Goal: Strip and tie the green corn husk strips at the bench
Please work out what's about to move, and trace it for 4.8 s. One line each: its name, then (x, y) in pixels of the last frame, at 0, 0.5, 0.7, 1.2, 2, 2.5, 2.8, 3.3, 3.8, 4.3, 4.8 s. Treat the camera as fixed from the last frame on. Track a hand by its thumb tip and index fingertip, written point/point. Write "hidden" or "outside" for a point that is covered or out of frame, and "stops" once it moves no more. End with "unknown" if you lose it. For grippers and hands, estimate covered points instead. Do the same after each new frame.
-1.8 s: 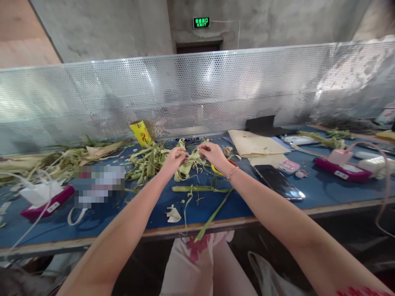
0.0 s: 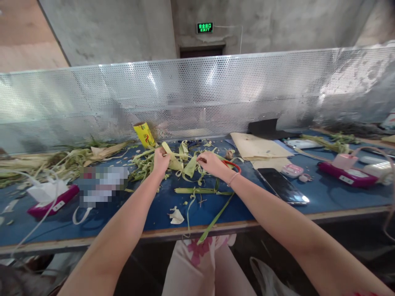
wide pale green corn husk: (166, 161) (149, 148) (155, 145) (163, 144) (166, 151) (193, 166) (195, 165) (194, 164) (190, 172) (190, 172) (186, 168)
right hand: (200, 161)/(196, 163) (197, 162)/(192, 160) (191, 166)/(186, 153) (185, 178)/(179, 166) (194, 159)/(191, 156) (193, 155)/(195, 158) (195, 152)/(198, 156) (198, 152)/(199, 156) (191, 157)/(198, 163) (190, 159)/(195, 166) (186, 163)/(194, 167)

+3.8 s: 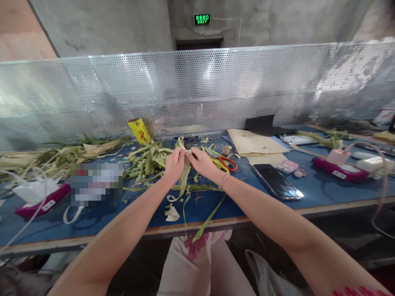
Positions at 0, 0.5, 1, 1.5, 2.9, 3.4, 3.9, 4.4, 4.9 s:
wide pale green corn husk: (185, 169) (185, 169) (181, 165) (182, 162) (187, 161) (189, 167) (194, 166) stops
left hand: (184, 150)/(183, 158) (181, 147)/(181, 157) (176, 146)/(178, 155) (176, 146)/(180, 154) (192, 154)/(190, 155) (189, 152)/(188, 155) (191, 153)/(188, 155) (189, 152)/(188, 155) (187, 152)/(185, 150)
right hand: (187, 154)/(194, 160) (186, 156)/(191, 163) (182, 160)/(189, 164) (186, 153)/(191, 158) (192, 150)/(191, 148) (190, 154)/(191, 155) (191, 152)/(192, 154) (190, 154)/(191, 155) (190, 152)/(190, 152)

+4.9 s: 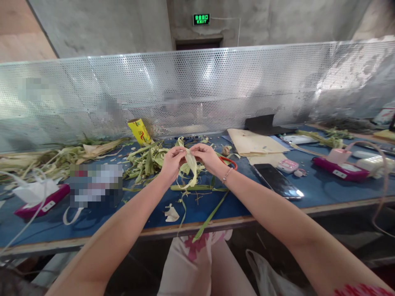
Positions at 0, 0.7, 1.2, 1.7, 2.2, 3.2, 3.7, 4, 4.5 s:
wide pale green corn husk: (192, 164) (172, 151) (166, 155) (162, 152) (169, 154) (169, 156) (170, 158) (178, 159) (190, 165)
red and yellow handled scissors: (222, 163) (220, 165) (219, 156) (196, 158) (195, 159) (196, 159) (218, 151) (231, 164) (231, 164)
left hand: (187, 152)/(185, 150) (166, 148)/(162, 147) (170, 147)/(169, 148) (163, 143)/(163, 147) (173, 147)/(172, 148) (175, 148)/(174, 150) (172, 146)/(171, 147) (177, 145)/(175, 146) (187, 152)/(186, 154)
right hand: (189, 152)/(190, 152) (217, 168)/(219, 166) (220, 155)/(222, 153) (191, 168)/(200, 160) (188, 166)/(198, 163) (189, 162)/(203, 166) (218, 152)/(222, 151) (206, 149)/(209, 148) (189, 152)/(188, 152)

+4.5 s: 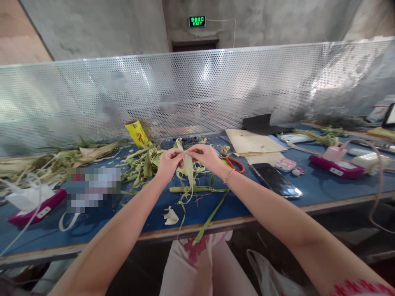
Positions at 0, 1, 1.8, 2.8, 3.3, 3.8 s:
wide pale green corn husk: (188, 167) (193, 169) (193, 170) (192, 170) (194, 171) (196, 169)

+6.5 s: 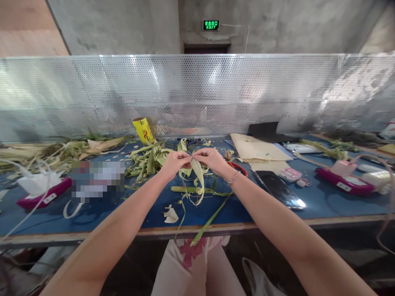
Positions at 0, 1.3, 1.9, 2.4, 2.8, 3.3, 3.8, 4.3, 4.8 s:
wide pale green corn husk: (197, 170) (195, 172) (194, 172) (188, 172) (193, 168) (200, 173) (197, 168) (189, 171) (193, 169)

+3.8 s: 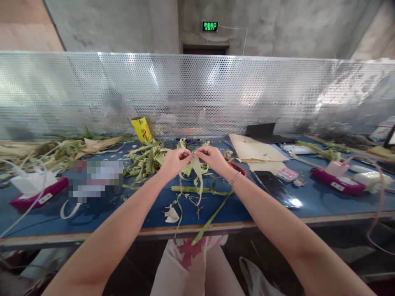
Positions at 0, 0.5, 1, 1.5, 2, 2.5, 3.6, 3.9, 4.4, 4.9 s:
wide pale green corn husk: (197, 168) (189, 170) (193, 169) (193, 169) (192, 168) (194, 167) (191, 168) stops

